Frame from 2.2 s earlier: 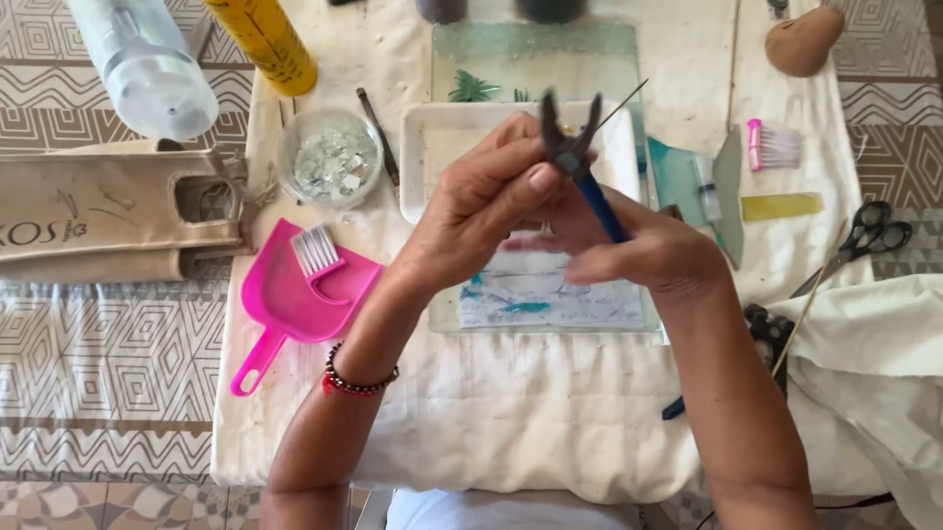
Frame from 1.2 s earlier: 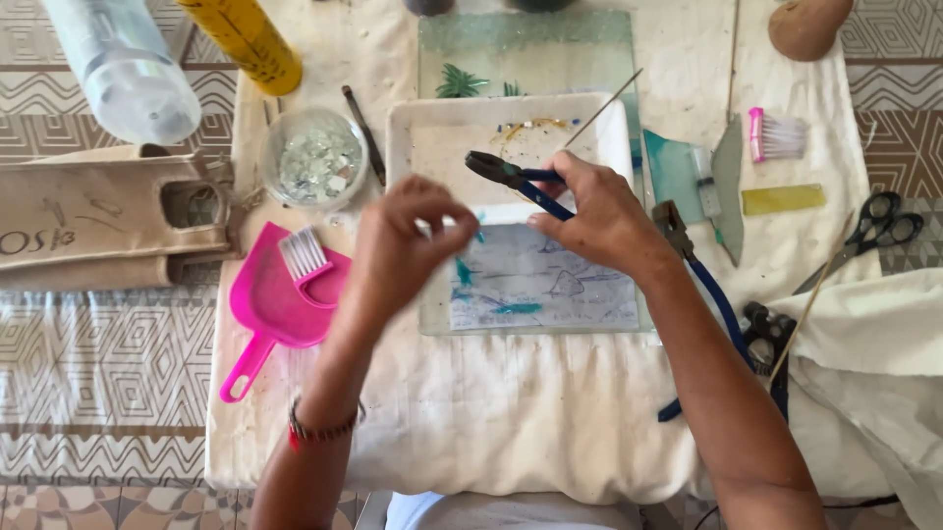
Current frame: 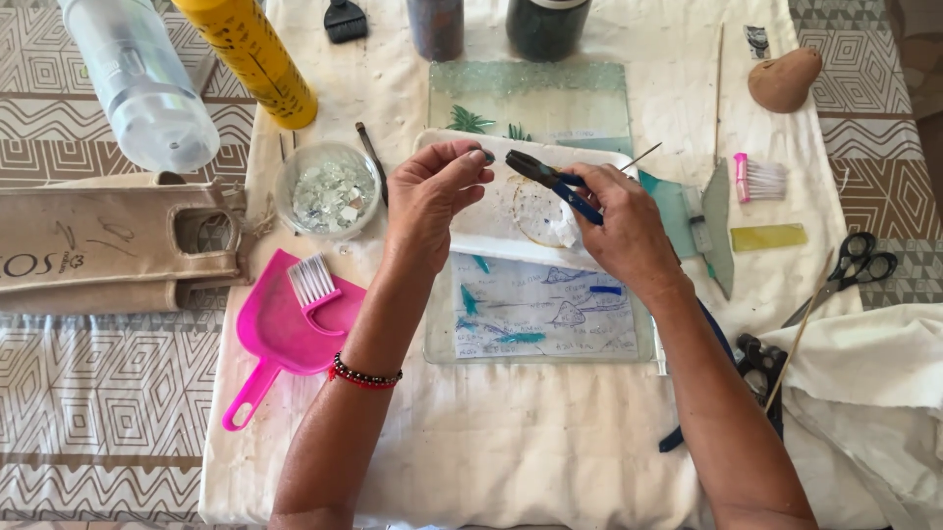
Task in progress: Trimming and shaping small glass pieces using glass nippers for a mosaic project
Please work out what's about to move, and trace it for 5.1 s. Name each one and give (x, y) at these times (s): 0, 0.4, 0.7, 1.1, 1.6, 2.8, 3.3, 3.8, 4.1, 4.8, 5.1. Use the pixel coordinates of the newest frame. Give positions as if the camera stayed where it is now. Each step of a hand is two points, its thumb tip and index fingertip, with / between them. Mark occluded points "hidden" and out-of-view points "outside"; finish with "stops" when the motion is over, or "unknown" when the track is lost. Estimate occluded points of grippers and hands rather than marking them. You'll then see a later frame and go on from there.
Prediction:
blue-handled glass nippers: (556, 181) (550, 187) (548, 189) (547, 195) (544, 198) (552, 188) (546, 193) (543, 202) (544, 206) (549, 194) (546, 195)
left hand: (480, 154)/(477, 146) (491, 158)/(486, 148) (494, 163)/(488, 151) (489, 163)/(484, 152) (485, 162)/(484, 157) (483, 163)/(485, 151) (487, 173)/(493, 160) (481, 182)/(488, 171) (483, 184)/(489, 173) (484, 167)/(487, 155) (488, 170)/(490, 158)
right hand: (567, 198)/(559, 173) (564, 200)/(550, 173) (567, 201)/(549, 173) (561, 207)/(544, 183) (554, 209)/(537, 185) (564, 202)/(556, 169) (568, 214)/(553, 174) (566, 210)/(543, 175) (563, 218)/(540, 182) (561, 209)/(552, 167) (557, 209)/(548, 168)

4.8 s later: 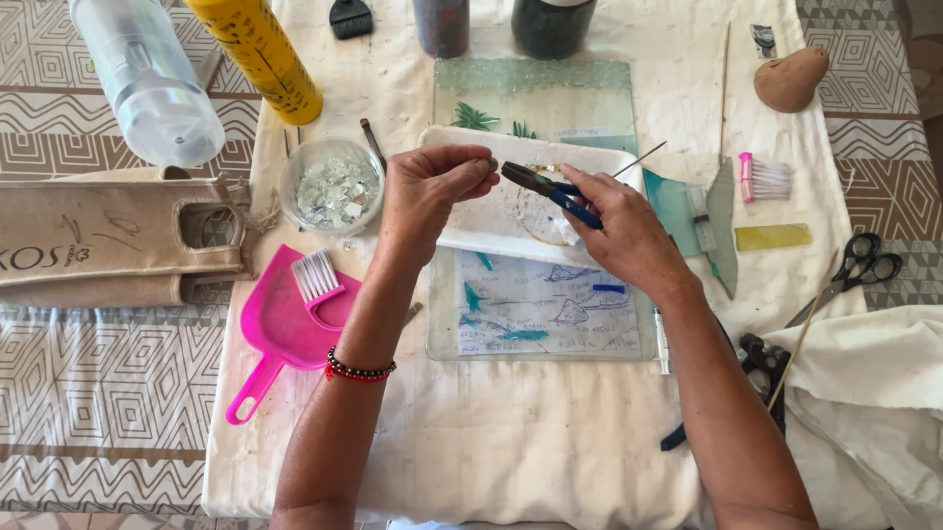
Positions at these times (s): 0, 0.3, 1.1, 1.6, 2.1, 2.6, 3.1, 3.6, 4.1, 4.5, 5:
blue-handled glass nippers: (553, 191) (550, 193) (554, 192) (574, 169) (593, 157) (597, 157) (743, 103) (747, 101) (666, 121) (649, 130) (604, 154)
small teal glass piece: (494, 163) (496, 167) (495, 161) (501, 163) (541, 194) (550, 201) (558, 114) (569, 128) stops
small teal glass piece: (485, 261) (485, 261) (485, 261) (485, 261) (485, 261) (485, 261) (485, 261) (485, 261) (491, 227) (496, 197) (503, 157)
left hand: (488, 165)/(491, 152) (492, 167)/(494, 155) (487, 164)/(491, 147) (496, 167)/(499, 152) (534, 196)/(534, 174) (542, 205)/(541, 180) (537, 118)/(551, 114) (538, 82)/(552, 78) (485, 268)/(476, 280) (483, 257)/(488, 267) (512, 170)/(504, 143)
right hand: (565, 207)/(556, 165) (560, 206)/(552, 165) (563, 208)/(551, 173) (563, 199)/(559, 182) (553, 194)/(565, 185) (554, 198)/(568, 183) (665, 138)/(678, 136) (674, 140)/(687, 133) (615, 167)/(621, 150) (605, 169)/(611, 153) (588, 191)/(588, 179)

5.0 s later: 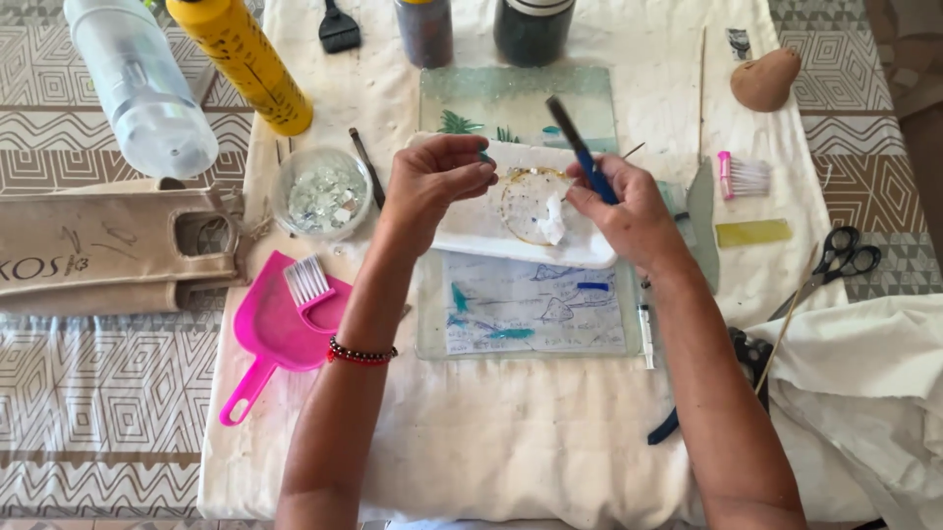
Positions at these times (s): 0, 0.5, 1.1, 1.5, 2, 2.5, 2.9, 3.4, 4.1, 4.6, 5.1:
blue-handled glass nippers: (582, 152) (553, 179) (545, 186) (540, 191) (536, 193) (552, 180) (552, 177) (545, 183) stops
small teal glass piece: (486, 158) (459, 136) (469, 138) (465, 142) (463, 145) (468, 137) (481, 142) (479, 144) (479, 144) (469, 143) (486, 147)
left hand: (493, 169)/(486, 144) (472, 140)/(461, 137) (482, 147)/(474, 141) (477, 153)/(470, 148) (471, 151)/(467, 147) (474, 147)/(474, 130) (473, 150)/(470, 137) (478, 146)/(467, 120) (481, 145)/(472, 119) (482, 147)/(474, 129) (479, 144)/(471, 138)
right hand: (567, 188)/(568, 177) (553, 200)/(555, 175) (555, 201)/(544, 179) (548, 210)/(540, 200) (536, 211)/(537, 211) (554, 201)/(560, 185) (556, 197)/(559, 174) (550, 201)/(551, 174) (544, 204)/(543, 172) (549, 204)/(541, 182) (540, 201)/(540, 181)

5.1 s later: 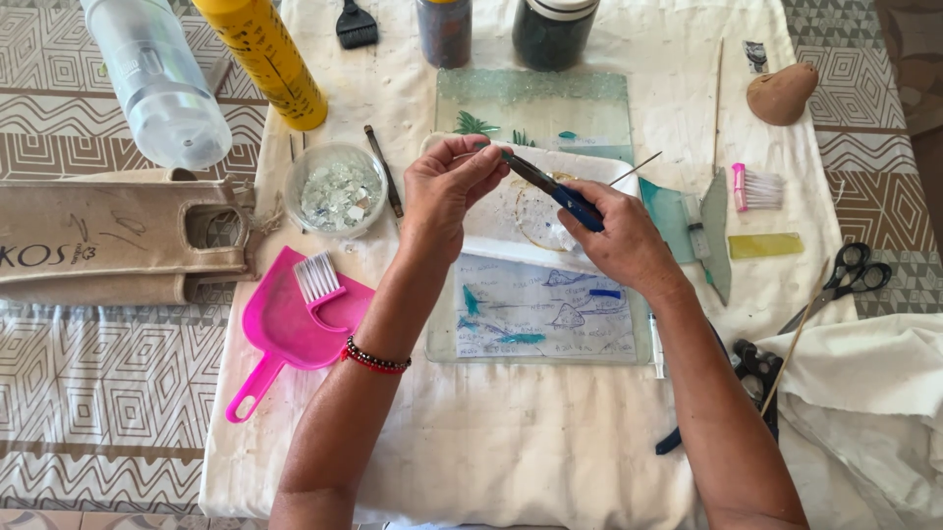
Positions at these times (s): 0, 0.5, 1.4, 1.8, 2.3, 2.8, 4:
right hand: (556, 207)/(556, 187) (561, 210)/(554, 193) (557, 208)/(554, 191) (555, 209)/(549, 206) (554, 212)/(552, 209) (558, 213)/(554, 192) (565, 210)/(557, 186)

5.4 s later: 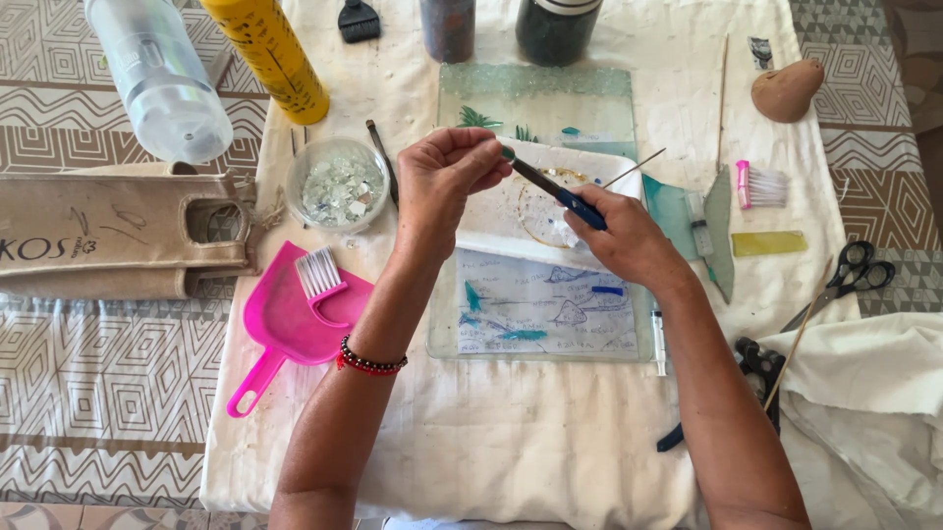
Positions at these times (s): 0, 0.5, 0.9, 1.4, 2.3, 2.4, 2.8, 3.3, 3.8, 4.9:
blue-handled glass nippers: (560, 193) (607, 151) (661, 129) (638, 137) (621, 144) (617, 147) (601, 165) (578, 179) (570, 186) (570, 185)
small teal glass piece: (507, 152) (512, 141) (572, 106) (557, 120) stops
small teal glass piece: (471, 294) (471, 294) (471, 294) (471, 294) (496, 202) (499, 191) (512, 144) (520, 147) (517, 147) (516, 155)
left hand: (499, 143)/(495, 137) (496, 130)/(493, 123) (546, 110)/(566, 106) (530, 163)/(516, 197) (497, 295)/(484, 295) (504, 261)/(506, 257) (508, 156)/(514, 135) (519, 151)/(515, 145) (513, 145)/(517, 136) (519, 156)/(513, 143)
right hand: (568, 215)/(559, 205) (600, 181)/(591, 171) (643, 159)/(636, 149) (622, 167)/(614, 160) (605, 178)/(600, 173) (604, 178)/(597, 165) (594, 194)/(591, 185) (585, 202)/(586, 181) (581, 208)/(578, 178) (581, 207)/(575, 176)

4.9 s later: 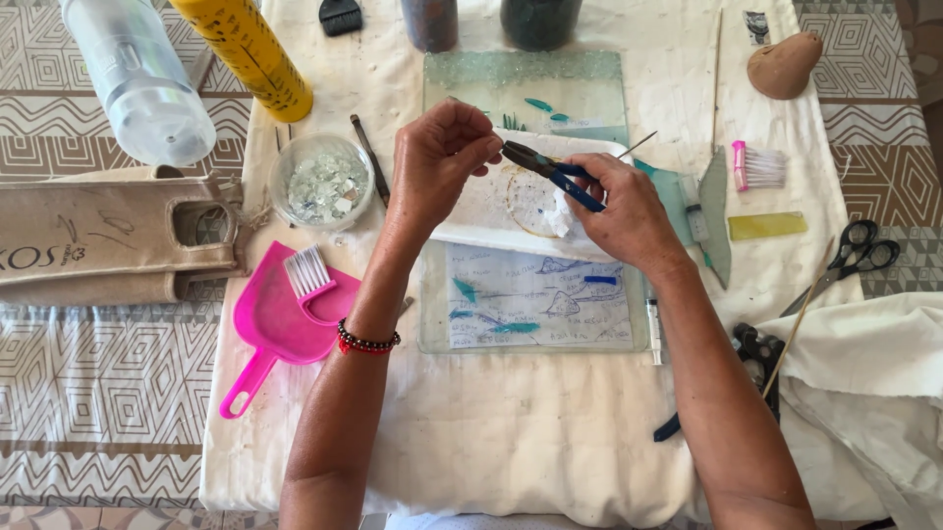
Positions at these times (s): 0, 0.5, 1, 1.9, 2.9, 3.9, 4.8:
small teal glass piece: (497, 143) (497, 151) (497, 151) (490, 133) (486, 133) (477, 133) (497, 136)
left hand: (498, 144)/(491, 131) (501, 151)/(491, 136) (496, 148)/(487, 130) (488, 140)/(477, 111) (480, 137)/(484, 113) (482, 140)/(486, 117) (493, 132)/(488, 124)
right hand: (566, 194)/(559, 162) (566, 192)/(553, 167) (558, 198)/(546, 178) (571, 179)/(569, 167) (570, 183)/(568, 167) (570, 184)/(568, 165) (562, 192)/(560, 164)

